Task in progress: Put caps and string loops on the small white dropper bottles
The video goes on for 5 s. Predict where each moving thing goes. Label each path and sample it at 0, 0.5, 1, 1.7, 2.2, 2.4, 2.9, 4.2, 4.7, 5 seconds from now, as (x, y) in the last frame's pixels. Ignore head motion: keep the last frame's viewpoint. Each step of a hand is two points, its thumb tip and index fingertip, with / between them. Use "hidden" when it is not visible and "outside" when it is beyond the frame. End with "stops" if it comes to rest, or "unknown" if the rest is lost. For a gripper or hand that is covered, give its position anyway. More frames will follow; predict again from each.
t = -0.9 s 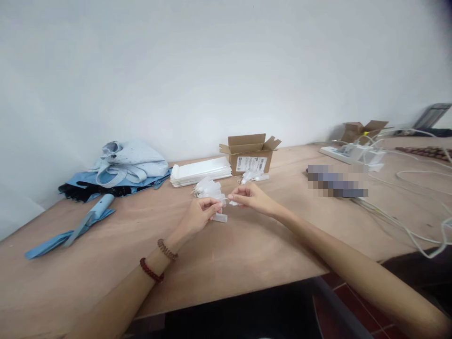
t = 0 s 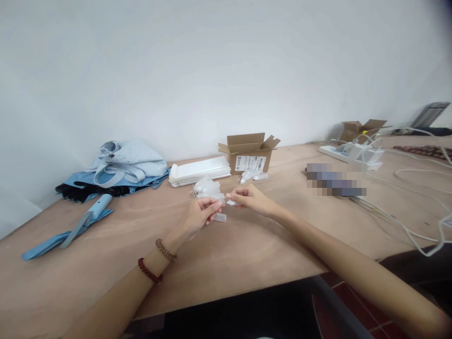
small white dropper bottle: (230, 201) (227, 203) (227, 205) (221, 197) (215, 202) (216, 203) (216, 203) hidden hidden hidden
small white dropper bottle: hidden hidden hidden hidden hidden (246, 180) (232, 184) (221, 201) stops
left hand: (222, 202)/(221, 211) (222, 206)/(222, 212) (224, 208)/(222, 215) (210, 199)/(209, 203) (205, 204)/(199, 213) (204, 199)/(201, 204) (206, 196)/(206, 195) (215, 199)/(212, 208) stops
right hand: (228, 196)/(237, 207) (223, 200)/(226, 205) (222, 200)/(225, 206) (233, 185)/(234, 193) (251, 182)/(239, 178) (249, 181)/(241, 180) (236, 183)/(228, 183) (225, 199)/(221, 203) (225, 199)/(221, 204) (224, 201)/(219, 206)

